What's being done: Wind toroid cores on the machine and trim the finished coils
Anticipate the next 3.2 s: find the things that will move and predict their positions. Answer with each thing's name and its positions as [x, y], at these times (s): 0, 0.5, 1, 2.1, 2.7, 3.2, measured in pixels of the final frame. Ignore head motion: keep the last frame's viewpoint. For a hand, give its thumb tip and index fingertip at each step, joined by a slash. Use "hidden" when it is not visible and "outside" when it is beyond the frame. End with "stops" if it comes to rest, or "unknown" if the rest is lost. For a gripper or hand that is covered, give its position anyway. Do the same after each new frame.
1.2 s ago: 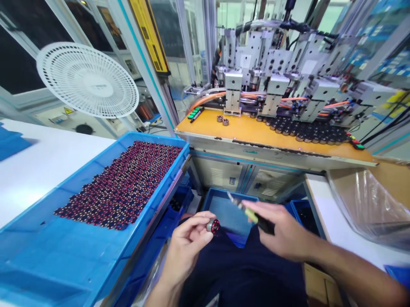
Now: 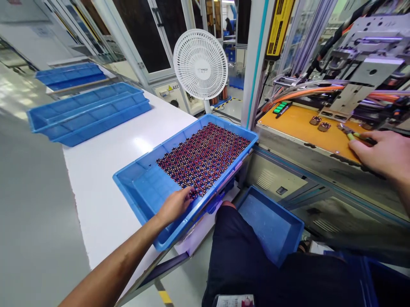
green and black wire cutters: [353, 136] [354, 137] [352, 139] outside stops
wound toroid coil: [324, 126] [324, 126] [324, 126] [321, 259] [334, 279] [331, 283]
left hand: [193, 200]/[196, 194] [206, 189]/[205, 181] [324, 138]/[321, 126] [323, 273]/[361, 264] [338, 297]/[361, 272] [341, 300]/[358, 263]
right hand: [350, 144]/[360, 138] [352, 142]/[355, 143] [352, 145]/[358, 140] outside/[397, 289] outside outside

